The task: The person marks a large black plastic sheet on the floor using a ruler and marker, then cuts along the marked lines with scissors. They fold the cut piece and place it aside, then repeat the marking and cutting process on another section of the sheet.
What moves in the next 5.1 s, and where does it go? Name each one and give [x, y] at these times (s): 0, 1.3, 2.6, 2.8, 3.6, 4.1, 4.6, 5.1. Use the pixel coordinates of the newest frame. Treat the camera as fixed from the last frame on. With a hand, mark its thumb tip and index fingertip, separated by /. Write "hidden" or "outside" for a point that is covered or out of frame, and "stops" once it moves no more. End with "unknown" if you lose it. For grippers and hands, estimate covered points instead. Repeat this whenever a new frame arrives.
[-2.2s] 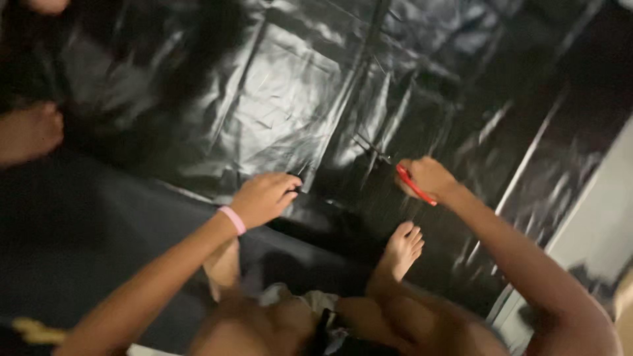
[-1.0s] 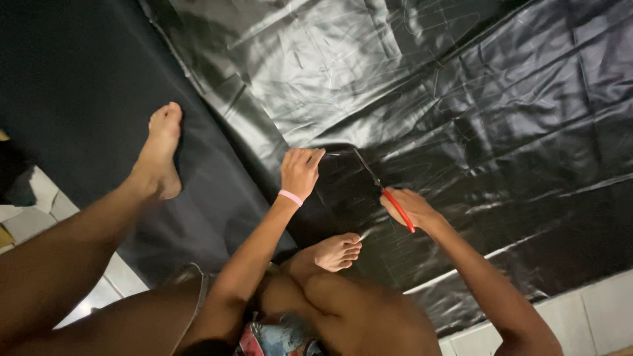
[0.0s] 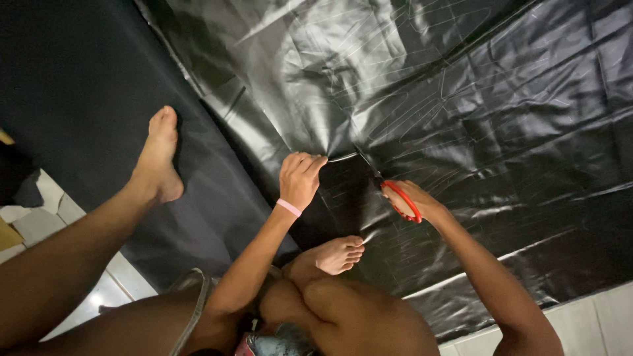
red-handled scissors: [383, 181] [377, 174] [360, 141] [352, 128] [338, 96] [325, 70] [323, 57] [331, 77]
large glossy black plastic sheet: [415, 133] [413, 135] [408, 115] [403, 114] [405, 106] [409, 104] [405, 40] [392, 17]
left hand: [317, 166]/[325, 158] [316, 168]/[324, 158] [314, 164]/[321, 156] [313, 165]/[320, 157] [308, 163]/[316, 156] [307, 160]/[311, 155] [191, 58]/[192, 30] [279, 48]/[279, 18]
right hand: [384, 188]/[391, 202] [376, 184]/[381, 187] [359, 148]/[364, 156] [350, 138]/[355, 143] [335, 106]/[342, 114] [323, 79]/[330, 95] [312, 59]/[321, 74] [329, 84]/[339, 97]

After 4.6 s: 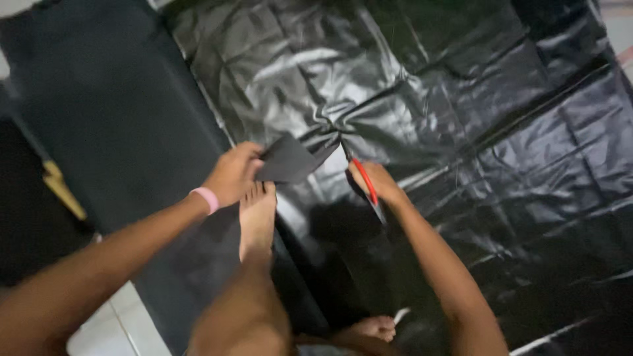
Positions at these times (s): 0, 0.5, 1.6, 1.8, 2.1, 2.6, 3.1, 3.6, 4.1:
red-handled scissors: [355, 162] [360, 176] [354, 150] [352, 146] [346, 133] [335, 114] [324, 94] [313, 69] [304, 52]
large glossy black plastic sheet: [425, 158] [414, 140] [425, 135] [428, 136] [428, 130] [427, 130] [427, 128] [427, 121] [422, 119]
left hand: [256, 169]/[261, 149] [321, 156]/[323, 135] [324, 167]/[325, 161] [324, 168]/[325, 163] [323, 169]/[324, 162] [322, 169]/[322, 163] [321, 170]/[321, 164] [321, 175]/[322, 167] [321, 180]/[322, 171]
right hand: [347, 165]/[353, 174] [359, 182]/[368, 192] [351, 154]/[356, 164] [350, 152]/[355, 160] [343, 138]/[349, 146] [330, 115]/[338, 126] [320, 96]/[329, 108] [308, 76]/[318, 87] [299, 55]/[311, 71]

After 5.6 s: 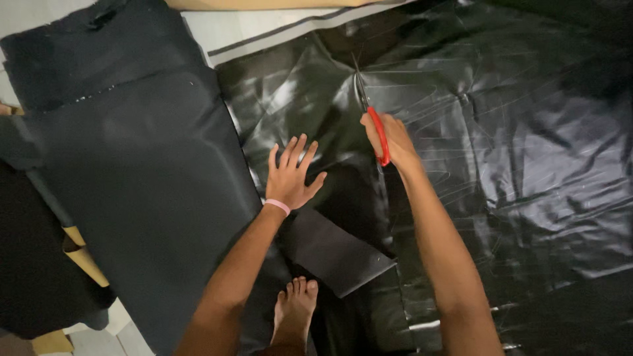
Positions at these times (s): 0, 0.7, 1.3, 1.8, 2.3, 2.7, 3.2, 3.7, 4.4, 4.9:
red-handled scissors: [369, 109] [366, 90] [358, 56] [444, 276] outside outside outside outside hidden hidden
large glossy black plastic sheet: [475, 198] [475, 188] [482, 185] [499, 235] [462, 233] [459, 244] [467, 243] stops
left hand: [325, 174]/[316, 141] [326, 172]/[316, 142] [325, 168]/[315, 137] [312, 167]/[304, 140] [348, 65]/[339, 50] [421, 110]/[430, 97] [284, 312]/[287, 311] outside outside outside
right hand: [363, 115]/[371, 134] [356, 92]/[362, 106] [344, 58]/[352, 68] [437, 270]/[445, 268] outside outside outside outside outside outside

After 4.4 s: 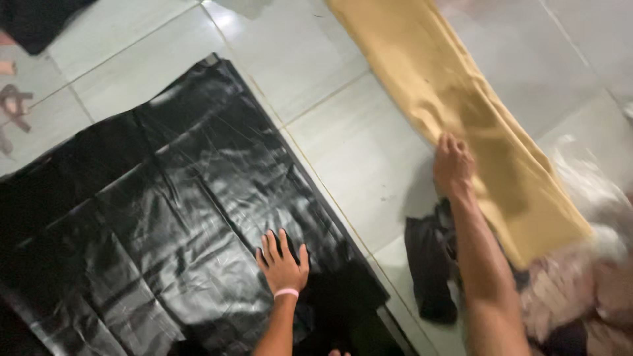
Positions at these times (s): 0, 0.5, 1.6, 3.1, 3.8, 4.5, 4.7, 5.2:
large glossy black plastic sheet: [173, 232] [173, 232] [173, 232] [173, 232] [173, 232] [173, 232] [173, 232] outside
folded tan fabric strip: [450, 109] [386, 132] [348, 179] [348, 179] hidden hidden hidden hidden
folded tan fabric strip: hidden [476, 118] [433, 103] [212, 337] outside outside outside outside
left hand: [302, 244]/[279, 228] [302, 250]/[280, 234] [304, 248]/[280, 231] outside/[191, 343] outside outside outside outside
right hand: [440, 153]/[442, 131] [377, 190]/[372, 172] [473, 148]/[491, 135] [261, 331]/[251, 276] outside outside outside outside

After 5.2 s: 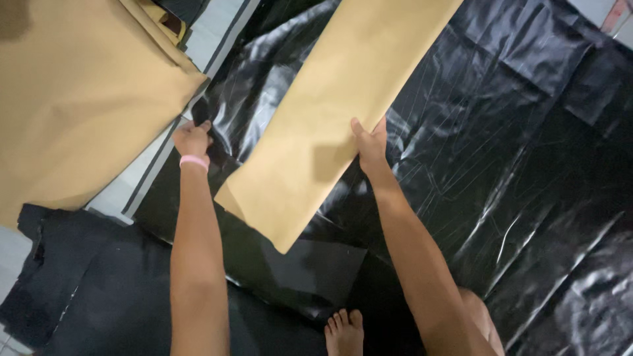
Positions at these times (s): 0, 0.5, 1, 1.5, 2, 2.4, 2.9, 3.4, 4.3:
large glossy black plastic sheet: [435, 168] [445, 184] [464, 197] [464, 200] [460, 197] [444, 191] [424, 161] [423, 167] [456, 204]
folded tan fabric strip: [341, 99] [348, 103] [376, 104] [381, 103] [381, 103] [382, 128] [407, 94] [418, 76] [286, 237]
left hand: [212, 108]/[194, 113] [249, 137]/[237, 122] [282, 186]/[294, 173] [279, 189]/[284, 177] [305, 200]/[315, 184] [345, 164]/[343, 136] [342, 172]/[343, 146] [343, 172]/[344, 144] [326, 134]/[318, 112]
right hand: [347, 105]/[366, 85] [350, 117]/[373, 93] [359, 127]/[373, 116] [374, 95]/[354, 88] [356, 104]/[368, 77] [413, 26]/[421, 19] outside outside [353, 230]/[356, 227]

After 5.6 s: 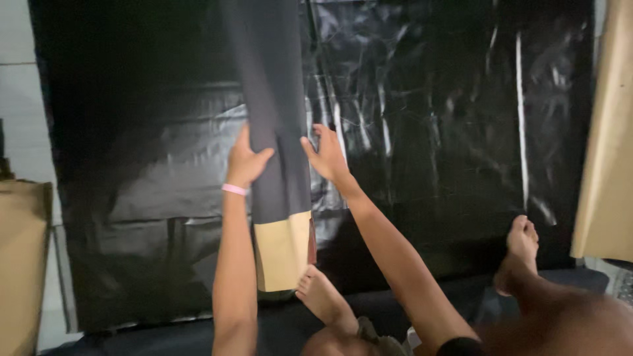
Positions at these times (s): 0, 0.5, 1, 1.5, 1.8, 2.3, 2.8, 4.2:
large glossy black plastic sheet: [321, 138] [326, 122] [337, 130] [341, 138] [342, 145] [329, 140] [345, 137] [338, 136]
folded tan fabric strip: [283, 249] [367, 232] [371, 237] [352, 249] [356, 249] [357, 247] [370, 251] [367, 271]
left hand: [279, 142]/[265, 106] [374, 156]/[366, 135] [354, 128]/[338, 119] [335, 141]/[318, 123] [326, 136]/[318, 131] [336, 156]/[315, 143] [378, 163]/[365, 126] [340, 176]/[328, 158]
right hand: [297, 130]/[311, 115] [369, 150]/[376, 138] [381, 152]/[394, 144] [399, 159]/[397, 153] [379, 162]/[386, 151] [371, 150]/[381, 134] [411, 141]/[394, 137] [373, 183]/[383, 169]

